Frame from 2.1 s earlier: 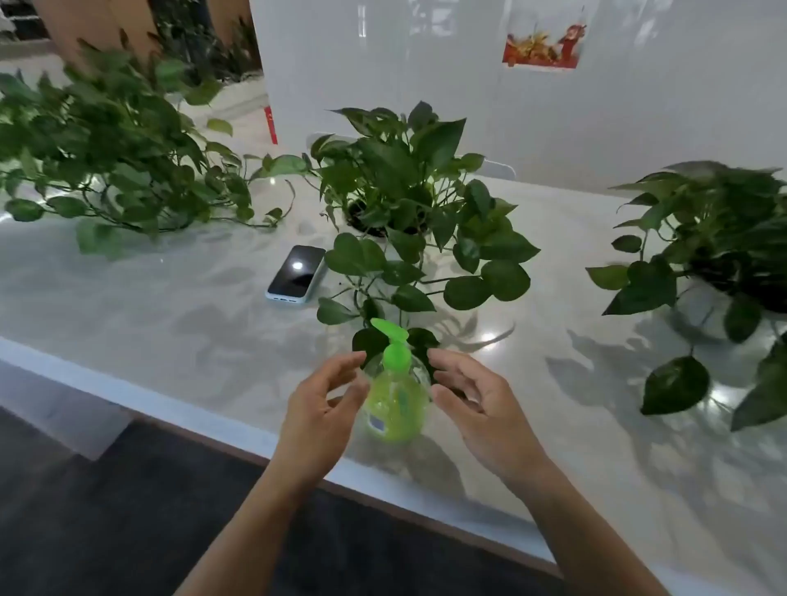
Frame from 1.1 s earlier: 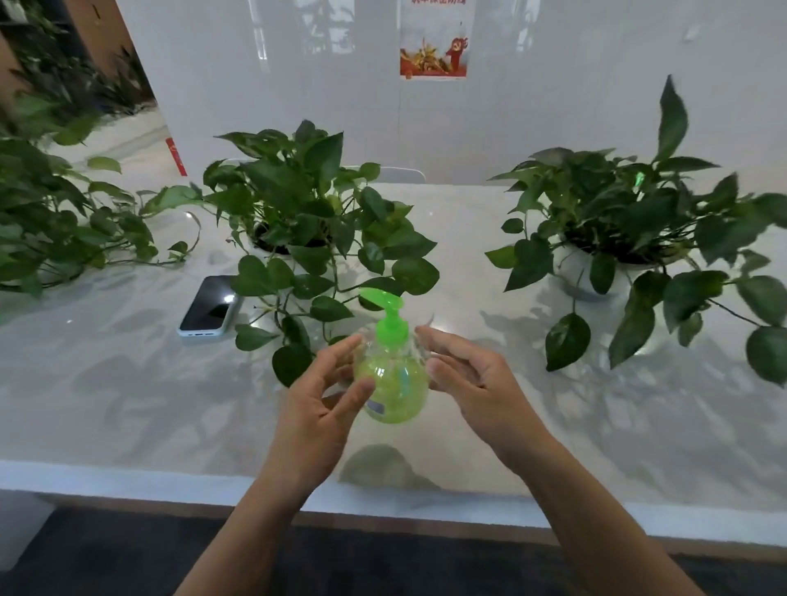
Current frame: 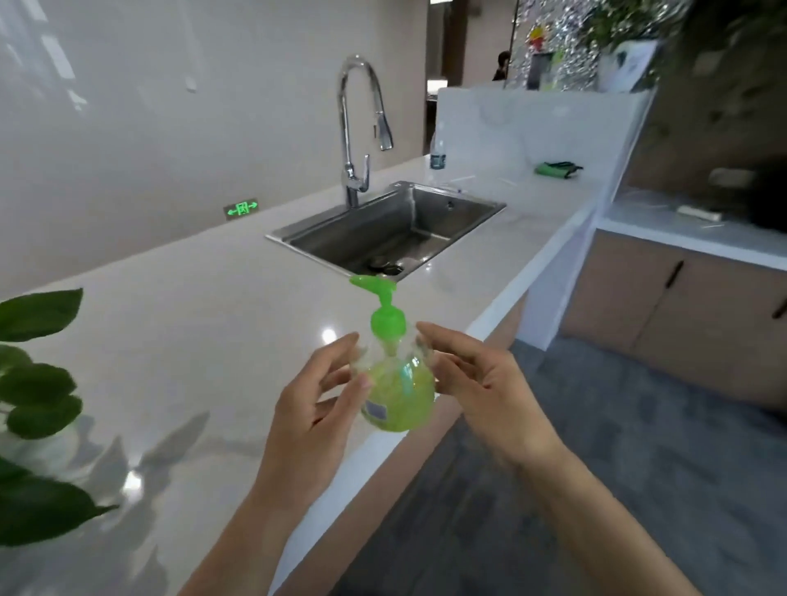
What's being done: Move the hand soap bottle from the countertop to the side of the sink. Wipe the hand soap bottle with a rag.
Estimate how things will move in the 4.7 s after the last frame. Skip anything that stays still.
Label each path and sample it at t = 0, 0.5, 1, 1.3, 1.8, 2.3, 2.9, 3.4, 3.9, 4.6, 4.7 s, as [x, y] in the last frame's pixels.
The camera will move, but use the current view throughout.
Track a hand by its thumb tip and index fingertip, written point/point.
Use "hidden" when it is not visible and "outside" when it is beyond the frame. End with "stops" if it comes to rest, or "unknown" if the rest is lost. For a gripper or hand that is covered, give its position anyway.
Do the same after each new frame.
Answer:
green pump hand soap bottle: [395, 374] [516, 242] [569, 195] [574, 169] [540, 157] [500, 156] [471, 169] [463, 181] [462, 182] stops
left hand: [372, 371]/[364, 337] [505, 227]/[500, 215] [564, 184]/[559, 175] [569, 161]/[563, 155] [538, 148]/[527, 146] [498, 151]/[490, 145] [471, 164]/[461, 161] [463, 172]/[454, 168] [463, 174]/[454, 169] [507, 124]/[498, 124] [516, 121]/[509, 119]
right hand: [432, 353]/[417, 325] [543, 233]/[537, 220] [589, 188]/[584, 177] [591, 158]/[586, 149] [551, 146]/[546, 139] [510, 145]/[505, 138] [481, 158]/[476, 150] [472, 168]/[465, 165] [472, 169]/[464, 166] [513, 129]/[504, 130] [522, 128]/[513, 128]

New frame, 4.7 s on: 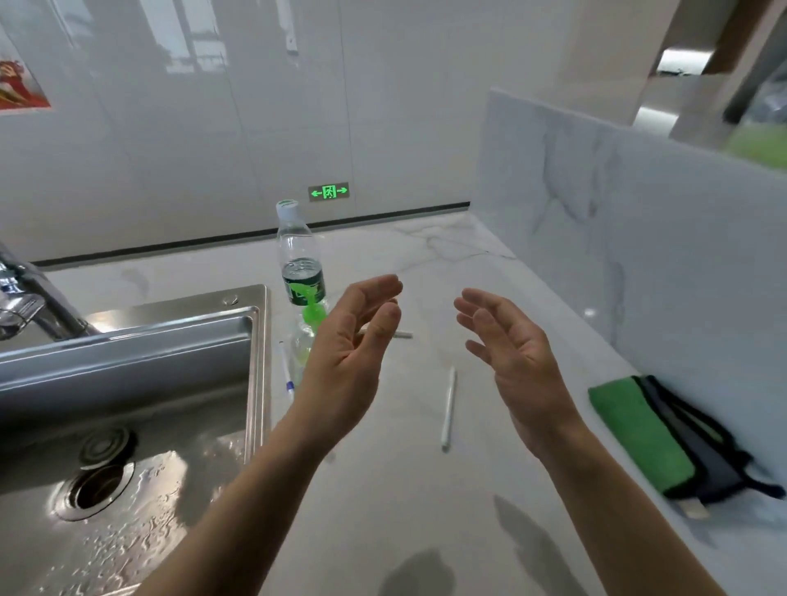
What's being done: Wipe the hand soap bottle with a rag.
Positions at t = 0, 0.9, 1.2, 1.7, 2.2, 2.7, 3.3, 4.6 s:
green pump hand soap bottle: [307, 343] [307, 343] [307, 343] [307, 343] [307, 343] [307, 343] [307, 343] [325, 349]
green rag with black trim: [670, 439] [670, 439] [628, 437] [619, 435] [541, 380] [408, 374] [415, 362] [369, 390]
left hand: [391, 304]/[401, 278] [656, 389]/[661, 377] [651, 401]/[633, 381] [649, 413]/[644, 401] [559, 353]/[562, 341] [395, 340]/[387, 320] [289, 350]/[283, 312] [318, 367]/[310, 318]
right hand: [477, 310]/[463, 290] [769, 429]/[748, 416] [680, 452]/[723, 421] [666, 459]/[701, 419] [571, 398]/[595, 339] [384, 388]/[403, 316] [371, 357]/[402, 316] [342, 377]/[355, 341]

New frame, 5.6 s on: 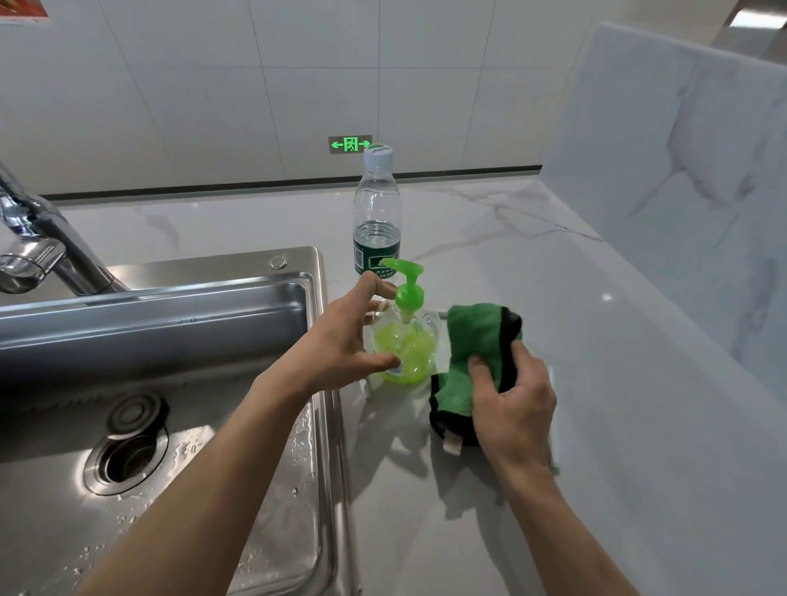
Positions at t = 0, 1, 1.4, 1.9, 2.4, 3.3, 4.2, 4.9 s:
green rag with black trim: [473, 366] [441, 379] [450, 368] [421, 358] [439, 377] [439, 357] [696, 456] outside
left hand: [400, 362]/[392, 302] [404, 361]/[392, 306] [402, 362]/[392, 303] [403, 356]/[394, 303] [405, 358]/[393, 303] [405, 358]/[393, 302] [599, 392]/[603, 373] outside
right hand: [475, 357]/[488, 338] [439, 362]/[449, 346] [453, 348]/[460, 337] [406, 334]/[431, 317] [433, 348]/[448, 337] [422, 336]/[445, 315] [659, 389]/[672, 347] outside

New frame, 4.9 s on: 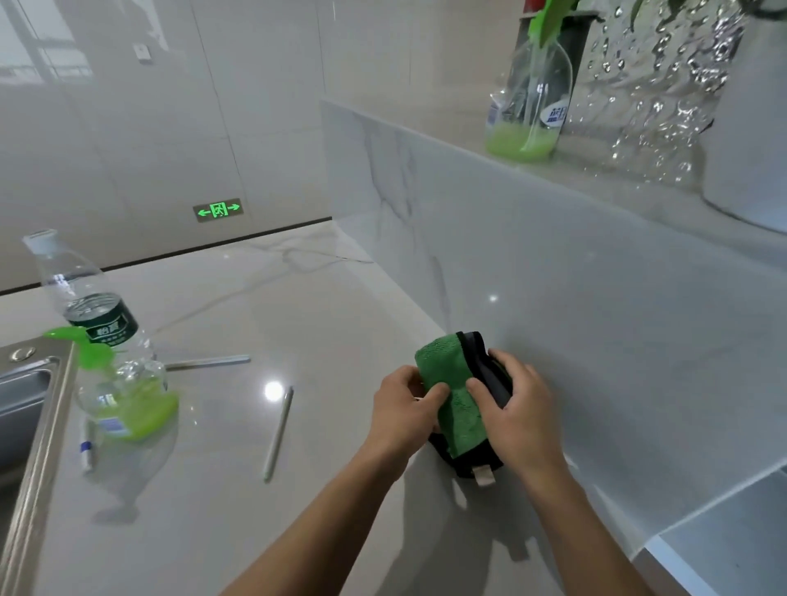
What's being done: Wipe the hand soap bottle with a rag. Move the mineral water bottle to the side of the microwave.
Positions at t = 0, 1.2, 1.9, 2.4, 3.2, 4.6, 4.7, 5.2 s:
green pump hand soap bottle: [124, 393] [124, 393] [124, 393] [124, 393] [124, 393] [95, 402] stops
green rag with black trim: [462, 398] [433, 418] [432, 415] [436, 414] [454, 390] stops
left hand: [442, 386]/[442, 380] [419, 392]/[422, 344] [423, 395]/[408, 359] [378, 405]/[357, 368] [40, 412]/[12, 372] [102, 394]/[79, 356] stops
right hand: [470, 380]/[488, 352] [448, 400]/[432, 357] [439, 401]/[438, 358] [399, 373]/[409, 337] [97, 408]/[123, 360] [48, 346]/[47, 329] [56, 344]/[51, 332] [55, 345]/[44, 340]

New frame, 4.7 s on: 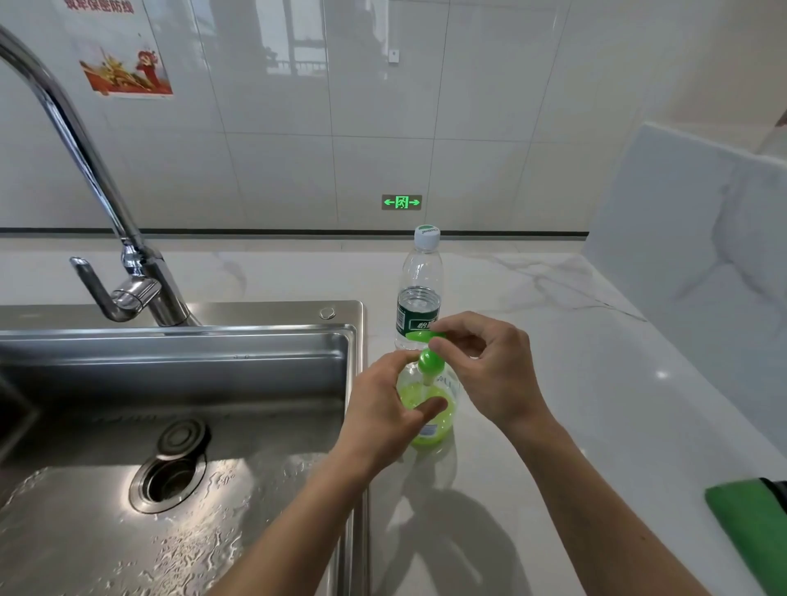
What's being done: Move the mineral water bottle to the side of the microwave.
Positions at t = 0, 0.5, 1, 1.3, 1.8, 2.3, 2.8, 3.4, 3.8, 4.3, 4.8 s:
clear water bottle with green label: [419, 296] [419, 296] [419, 296] [419, 296] [419, 296] [419, 296] [419, 296] [421, 293] [459, 224] [565, 252] outside
left hand: [445, 399]/[424, 351] [442, 399]/[423, 351] [445, 399]/[424, 350] [440, 414]/[419, 346] [429, 418]/[413, 350] [435, 430]/[407, 343] [387, 338]/[382, 311] [415, 302]/[406, 273] [451, 229]/[444, 188] [548, 248]/[532, 172] outside
right hand: [433, 340]/[433, 328] [431, 341]/[427, 334] [431, 344]/[430, 323] [436, 394]/[449, 340] [437, 405]/[438, 355] [433, 416]/[453, 338] [476, 340]/[480, 316] [424, 309]/[436, 277] [463, 240]/[470, 204] [584, 270]/[611, 173] outside

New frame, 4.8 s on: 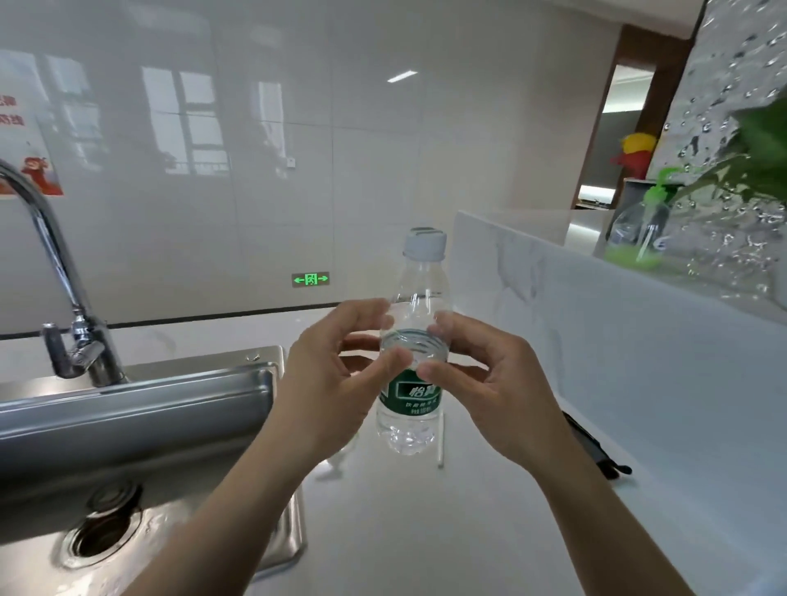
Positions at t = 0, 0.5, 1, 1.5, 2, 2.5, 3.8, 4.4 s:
clear water bottle with green label: [414, 353] outside hidden hidden hidden hidden hidden hidden
left hand: [404, 349]/[395, 317] outside/[690, 527] unknown
right hand: [420, 362]/[423, 339] outside/[713, 507] unknown

